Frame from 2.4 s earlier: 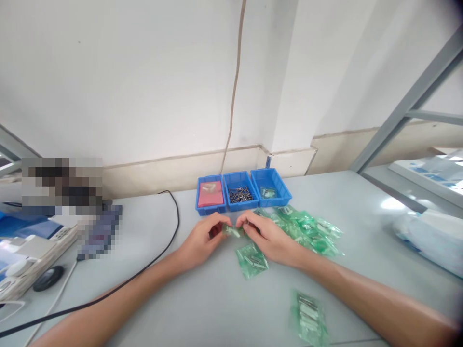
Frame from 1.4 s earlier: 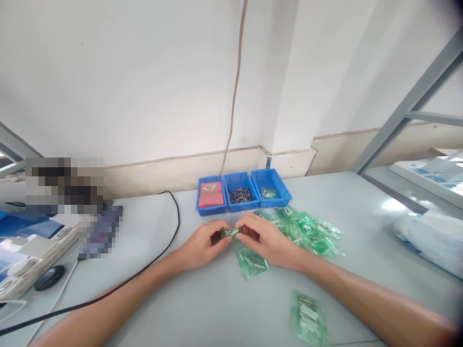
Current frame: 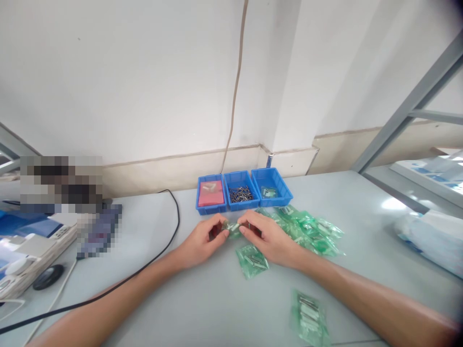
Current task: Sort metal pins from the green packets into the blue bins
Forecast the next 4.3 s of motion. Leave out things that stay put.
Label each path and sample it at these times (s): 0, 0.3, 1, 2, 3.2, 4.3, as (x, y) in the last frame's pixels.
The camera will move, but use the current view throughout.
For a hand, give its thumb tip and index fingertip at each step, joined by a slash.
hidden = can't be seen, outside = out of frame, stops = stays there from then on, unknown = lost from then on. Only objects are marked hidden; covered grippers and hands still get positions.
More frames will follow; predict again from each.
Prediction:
green packet of metal pins: (234, 229) (233, 228) (233, 229) (233, 226) (246, 223) (251, 221)
green packet of metal pins: (252, 260) (252, 260) (252, 260) (252, 260) (252, 260) (239, 255)
left hand: (229, 231)/(226, 235) (229, 229)/(228, 232) (229, 228)/(227, 227) (228, 228)/(231, 217) (233, 236)/(235, 239) (242, 271)/(243, 246)
right hand: (241, 227)/(240, 232) (241, 227)/(238, 230) (241, 229)/(239, 227) (245, 226)/(237, 222) (249, 215)/(247, 213) (277, 188)/(269, 189)

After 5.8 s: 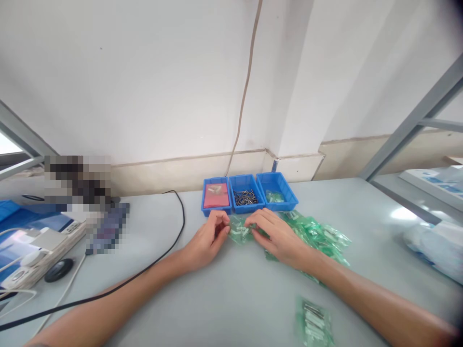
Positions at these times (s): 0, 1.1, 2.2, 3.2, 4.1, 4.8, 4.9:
left hand: (228, 228)/(228, 226) (233, 233)/(228, 241) (237, 237)/(226, 244) (234, 229)/(229, 237) (236, 236)/(225, 245) (235, 229)/(233, 234) (236, 231)/(235, 233)
right hand: (253, 231)/(247, 231) (251, 232)/(248, 233) (248, 234)/(249, 237) (248, 236)/(254, 244) (249, 236)/(250, 235) stops

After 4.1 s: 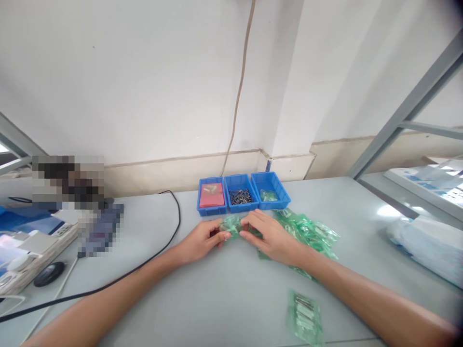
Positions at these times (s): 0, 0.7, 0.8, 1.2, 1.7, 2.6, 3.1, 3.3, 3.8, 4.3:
left hand: (231, 233)/(221, 243) (230, 227)/(228, 232) (231, 229)/(230, 232) (229, 228)/(227, 234) (229, 229)/(227, 238) (228, 227)/(227, 235) (229, 229)/(232, 234) (230, 230)/(234, 234) (231, 234)/(230, 240) (228, 239)/(232, 222)
right hand: (243, 234)/(245, 233) (244, 231)/(246, 233) (245, 229)/(247, 233) (244, 230)/(246, 232) (245, 231)/(244, 220) (248, 231)/(240, 230) (250, 230)/(239, 226) (248, 232)/(239, 225) (246, 229)/(243, 231) (250, 223)/(241, 221)

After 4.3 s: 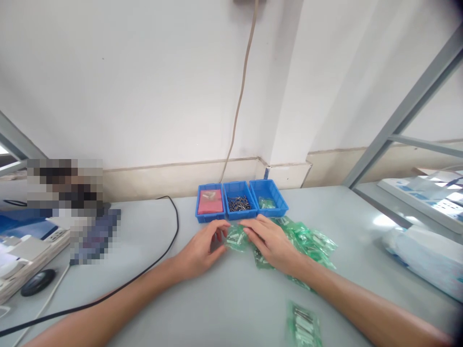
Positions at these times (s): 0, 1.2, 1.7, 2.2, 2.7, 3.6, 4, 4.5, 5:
left hand: (226, 247)/(230, 230) (226, 235)/(227, 239) (227, 245)/(234, 231) (228, 245)/(235, 237) (226, 236)/(222, 246) (230, 242)/(224, 246) (229, 240)/(222, 248) (232, 244)/(223, 250) (232, 245)/(221, 248)
right hand: (248, 231)/(240, 229) (243, 237)/(245, 244) (243, 235)/(242, 237) (243, 236)/(240, 230) (243, 237)/(240, 232) (243, 239)/(243, 244) (242, 243)/(241, 243) stops

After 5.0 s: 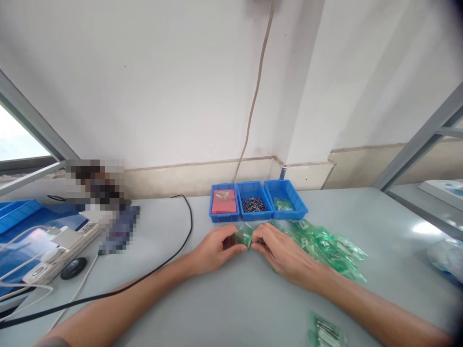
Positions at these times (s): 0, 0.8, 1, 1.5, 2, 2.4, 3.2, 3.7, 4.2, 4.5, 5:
left hand: (247, 246)/(235, 249) (249, 254)/(242, 250) (249, 256)/(243, 249) (244, 242)/(239, 247) (241, 237)/(236, 242) (243, 239)/(238, 244) (245, 243)/(241, 248) (246, 244)/(241, 249) (245, 243)/(239, 249) stops
right hand: (257, 244)/(257, 248) (257, 245)/(256, 246) (256, 246)/(255, 248) (256, 244)/(256, 245) (259, 235)/(259, 233) (258, 237)/(259, 234) (262, 241)/(260, 234) (265, 244)/(260, 236) (263, 240)/(257, 230) (261, 236)/(252, 228) (262, 238)/(254, 231)

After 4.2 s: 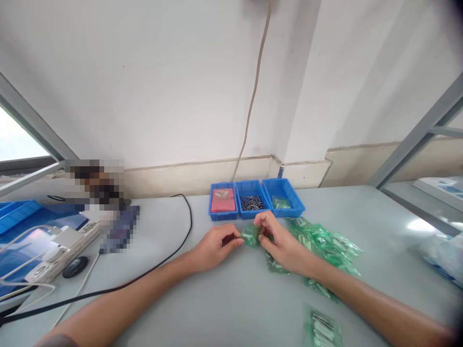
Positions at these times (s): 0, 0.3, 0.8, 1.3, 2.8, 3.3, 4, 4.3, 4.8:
green packet of metal pins: (250, 235) (249, 234) (249, 233) (250, 235) (245, 227) (246, 227) (247, 230) stops
left hand: (244, 240)/(238, 246) (243, 238)/(237, 244) (243, 238)/(237, 244) (243, 239)/(238, 245) (238, 229)/(234, 235) (238, 229)/(234, 236) stops
right hand: (261, 237)/(255, 227) (259, 234)/(251, 226) (260, 235)/(252, 229) (262, 239)/(252, 236) (255, 232)/(258, 236) stops

